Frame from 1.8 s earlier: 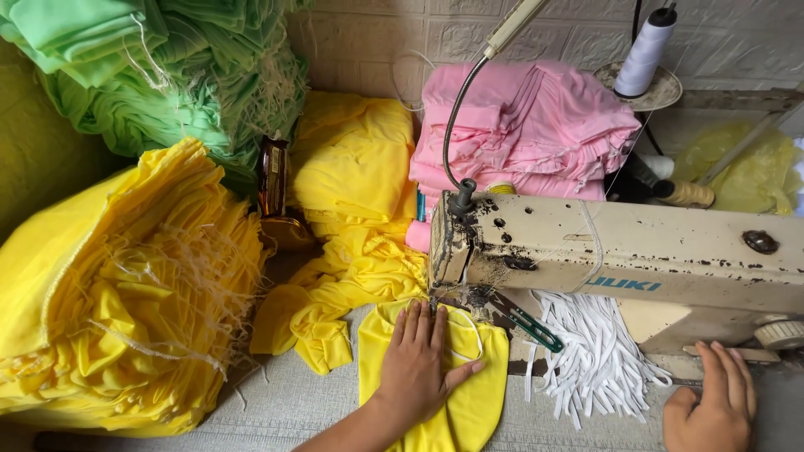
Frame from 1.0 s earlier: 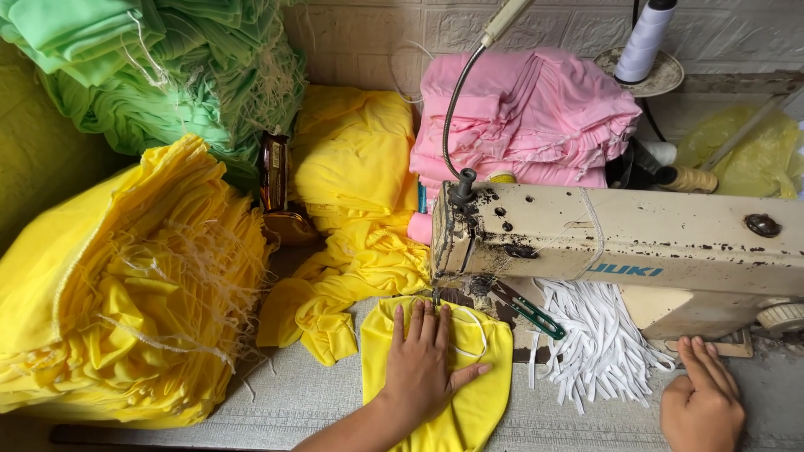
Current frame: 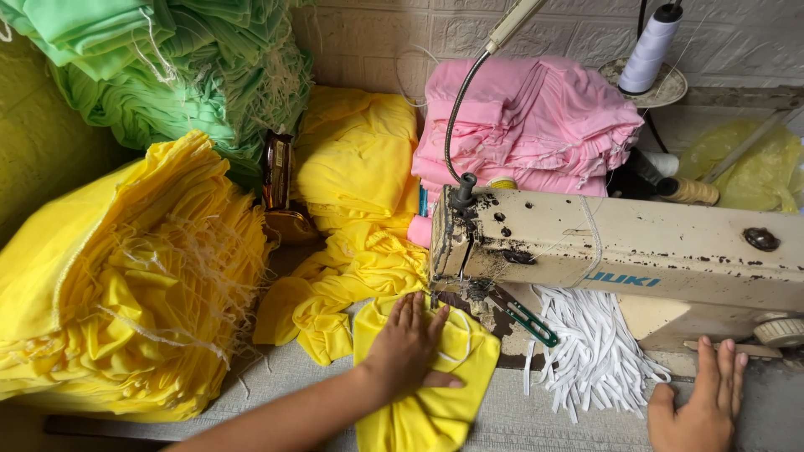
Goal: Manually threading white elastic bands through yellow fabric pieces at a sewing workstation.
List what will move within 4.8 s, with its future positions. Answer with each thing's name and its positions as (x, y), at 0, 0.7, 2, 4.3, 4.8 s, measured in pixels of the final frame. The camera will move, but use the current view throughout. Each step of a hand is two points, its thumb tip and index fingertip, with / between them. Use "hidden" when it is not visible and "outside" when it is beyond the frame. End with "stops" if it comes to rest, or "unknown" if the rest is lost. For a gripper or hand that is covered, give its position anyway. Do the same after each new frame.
yellow fabric piece: (425, 374) (392, 344) (389, 356) hidden (377, 363)
white elastic loop: (465, 342) (418, 336) (414, 334) hidden (408, 309)
green thread snips: (529, 321) (529, 321) (450, 318) (511, 293) (511, 293)
left hand: (461, 388)/(448, 307) (386, 334)/(432, 316) (424, 272)/(420, 247) unknown
right hand: (671, 390)/(708, 340) (665, 390)/(705, 341) (466, 360)/(461, 309) (644, 352)/(635, 330) (416, 335)/(410, 311)

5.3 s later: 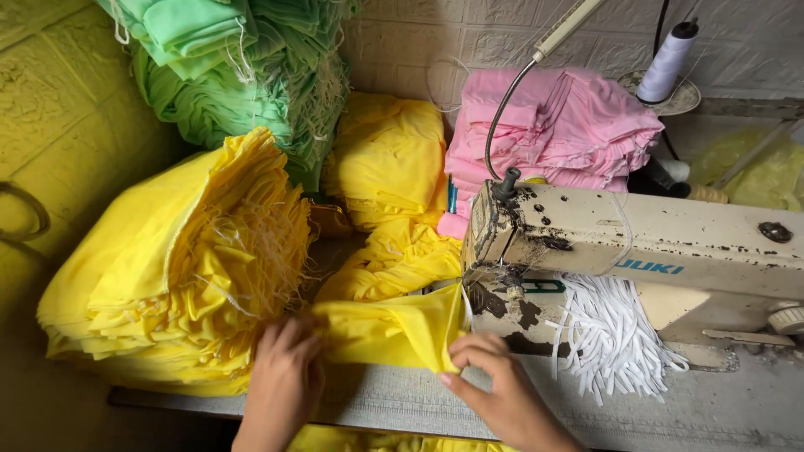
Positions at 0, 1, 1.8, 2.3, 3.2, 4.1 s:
yellow fabric piece: (396, 329) (427, 351) (446, 367) (440, 364) (427, 364) (423, 321)
white elastic loop: (466, 308) (469, 327) (460, 315) (485, 355) hidden hidden
left hand: (317, 354)/(336, 339) (448, 355)/(429, 363) (457, 351)/(424, 351) outside/(477, 437) outside (444, 403)/(478, 354)
right hand: (441, 381)/(450, 381) outside/(483, 448) outside (533, 451)/(528, 448) outside (483, 421)/(485, 420)

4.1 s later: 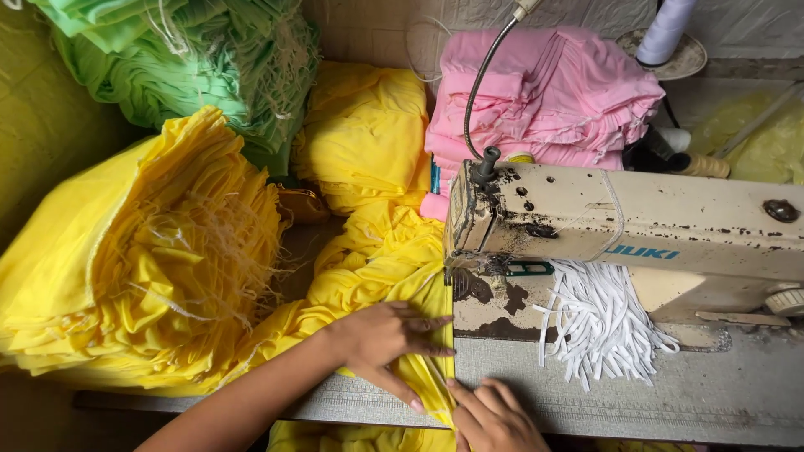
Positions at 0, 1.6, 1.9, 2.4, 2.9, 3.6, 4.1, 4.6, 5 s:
yellow fabric piece: (396, 320) (405, 341) (393, 368) (393, 376) (390, 376) (398, 348) (391, 327) (373, 308) (382, 302)
white elastic loop: hidden (461, 338) (459, 360) (450, 372) (453, 358) hidden hidden hidden hidden
left hand: (412, 415)/(453, 356) outside/(460, 428) outside/(450, 429) outside/(434, 445) outside outside/(454, 392) (440, 367)/(447, 320) (448, 322)/(435, 280) (459, 375)/(410, 372)
right hand: (460, 423)/(462, 421) outside/(484, 450) (493, 435)/(493, 437) outside outside outside (458, 386)/(454, 376) (455, 325)/(448, 310) (440, 409)/(418, 369)

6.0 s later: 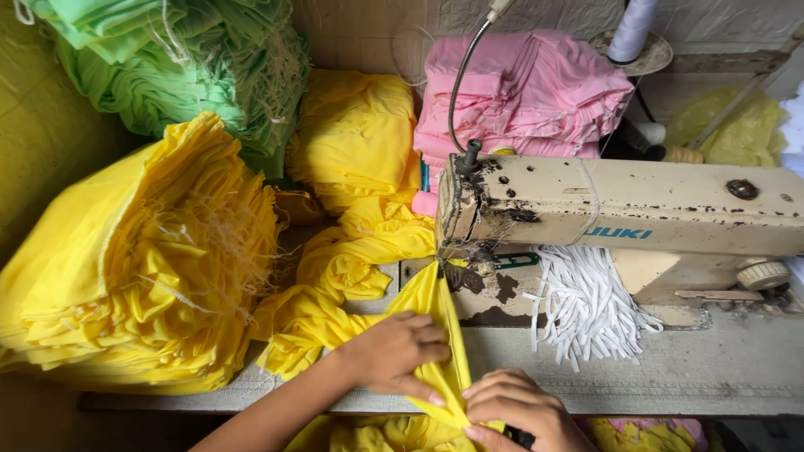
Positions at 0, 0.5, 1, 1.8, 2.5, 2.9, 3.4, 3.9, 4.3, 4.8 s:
yellow fabric piece: (396, 316) (396, 324) (395, 310) (372, 283) (382, 284) (373, 271) (354, 261) (349, 249) (359, 251) (362, 251)
left hand: (435, 403)/(442, 365) (429, 437)/(474, 368) (405, 430)/(448, 367) (416, 335)/(433, 286) (437, 388)/(462, 330) (429, 363)/(446, 312) (433, 310)/(429, 277) (421, 277)/(420, 274) stops
right hand: (461, 433)/(463, 425) outside (446, 441)/(450, 446) (440, 347)/(437, 343) (457, 376)/(451, 365) (451, 356)/(446, 346) (447, 308)/(436, 291) (403, 313)/(422, 278) (404, 310)/(424, 272) (408, 308)/(427, 269)

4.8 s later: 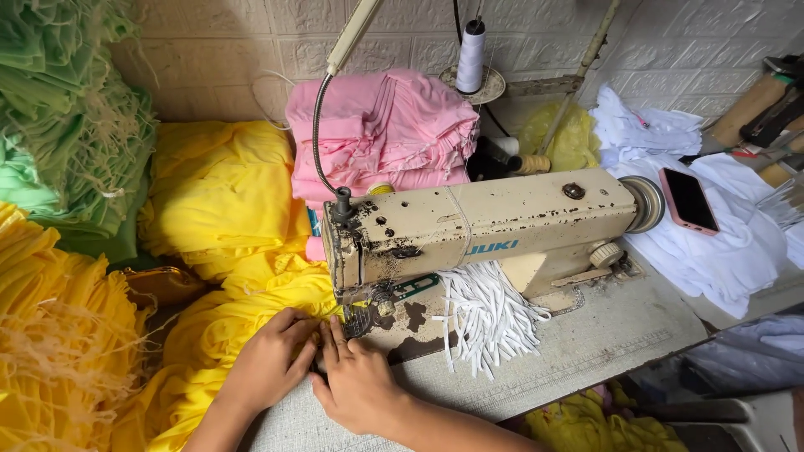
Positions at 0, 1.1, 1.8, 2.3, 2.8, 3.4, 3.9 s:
yellow fabric piece: (239, 333) (217, 359) stops
yellow fabric piece: hidden hidden hidden outside (292, 424) outside outside
left hand: (315, 341)/(320, 327) (337, 410)/(339, 397) unknown
right hand: (310, 377)/(325, 326) (323, 400)/(323, 335) (357, 451)/outside outside (385, 361)/(377, 356) (335, 427)/(342, 424) (381, 422)/(377, 419)

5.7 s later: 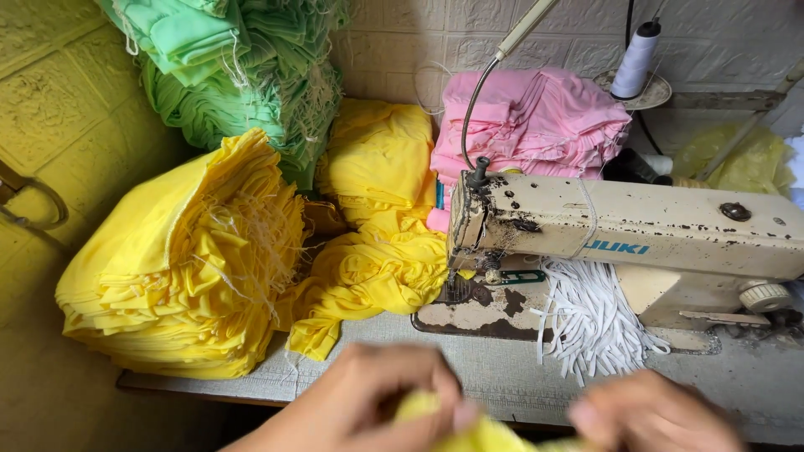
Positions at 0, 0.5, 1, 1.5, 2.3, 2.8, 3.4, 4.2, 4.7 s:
yellow fabric piece: (471, 433) (449, 346) (447, 319) (440, 346) stops
white elastic band: hidden hidden hidden hidden (509, 356) (468, 308) (479, 350) (466, 368) (470, 352)
left hand: (474, 409)/(441, 427) (444, 297)/(439, 295) (442, 276)/(437, 268) (424, 250)/(424, 250) (440, 348)/(443, 366) (353, 282)/(360, 285) (427, 320)/(440, 327) (451, 332)/(452, 346) (463, 339)/(462, 350)
right hand: outside/(576, 418) (490, 308)/(461, 294) (483, 285)/(480, 279) (518, 261)/(524, 264) (594, 384)/(587, 366) (609, 333)/(605, 336) (508, 359)/(501, 351) (487, 356)/(482, 345) (470, 354)/(479, 340)

